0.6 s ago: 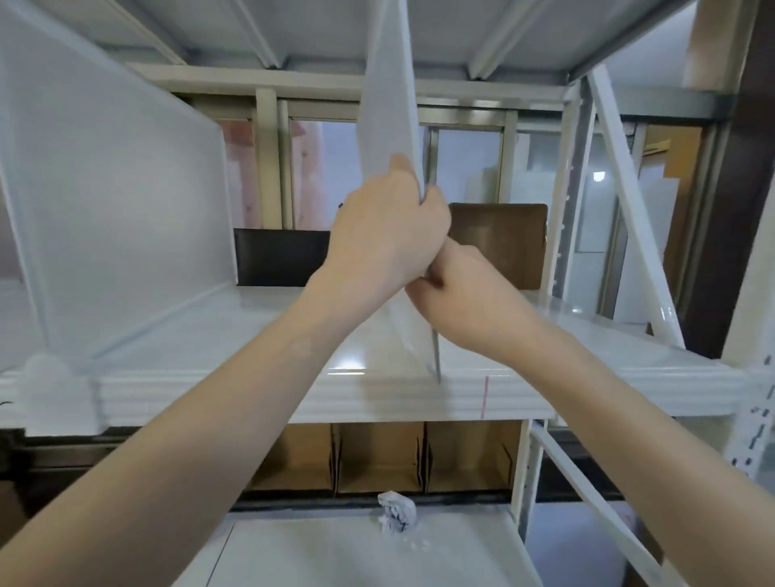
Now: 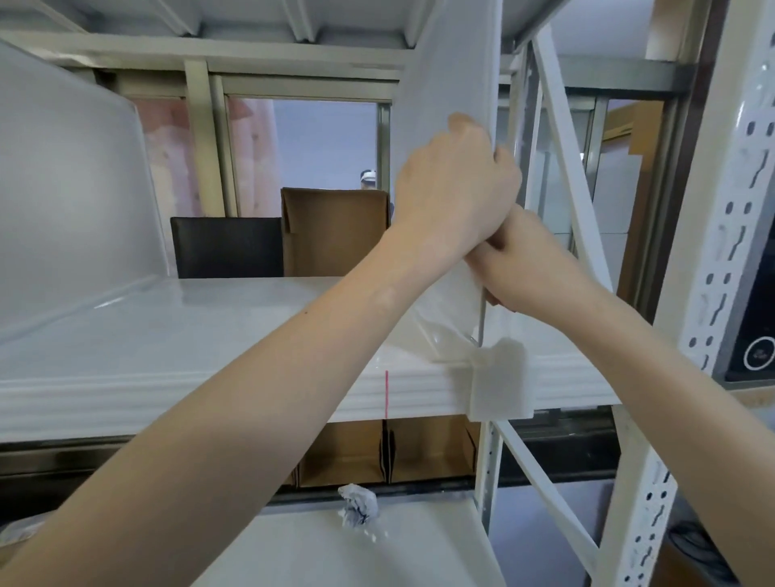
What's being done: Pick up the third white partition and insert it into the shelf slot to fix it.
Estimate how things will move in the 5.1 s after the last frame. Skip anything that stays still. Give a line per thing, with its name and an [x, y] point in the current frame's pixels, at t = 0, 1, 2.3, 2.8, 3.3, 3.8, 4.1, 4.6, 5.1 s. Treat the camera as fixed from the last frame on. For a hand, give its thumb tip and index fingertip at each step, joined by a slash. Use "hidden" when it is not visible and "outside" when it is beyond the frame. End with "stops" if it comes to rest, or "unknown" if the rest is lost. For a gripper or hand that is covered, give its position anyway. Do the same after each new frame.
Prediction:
white translucent partition panel: [448, 157] [488, 170] [489, 178] [489, 186] [480, 177] [483, 166] [481, 171] [478, 175] [456, 193]
left hand: [485, 132]/[476, 143] [523, 139]/[517, 150] unknown
right hand: [469, 232]/[473, 247] [503, 231]/[505, 248] [504, 257]/[511, 271] [495, 273]/[517, 308] [493, 280]/[505, 310] [500, 345]/[497, 339] [505, 352]/[505, 348] [501, 351]/[501, 352] [490, 347]/[490, 350]

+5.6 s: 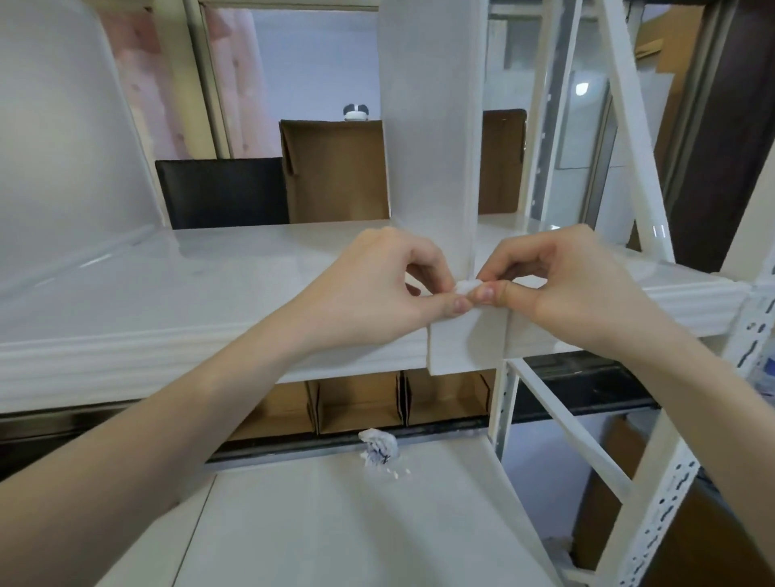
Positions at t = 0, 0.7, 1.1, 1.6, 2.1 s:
white translucent partition panel: [431, 109] [359, 129] [372, 121] [390, 114] [393, 118]
white plastic partition holder clip: [466, 333] [392, 340] [395, 339] [408, 339] [411, 336]
left hand: [480, 294]/[456, 301] [405, 304]/[390, 306] [405, 297]/[390, 299] [412, 297]/[397, 301] [412, 297]/[402, 299]
right hand: [463, 289]/[468, 294] [388, 293]/[392, 299] [392, 295]/[398, 300] [405, 296]/[415, 300] [410, 293]/[416, 299]

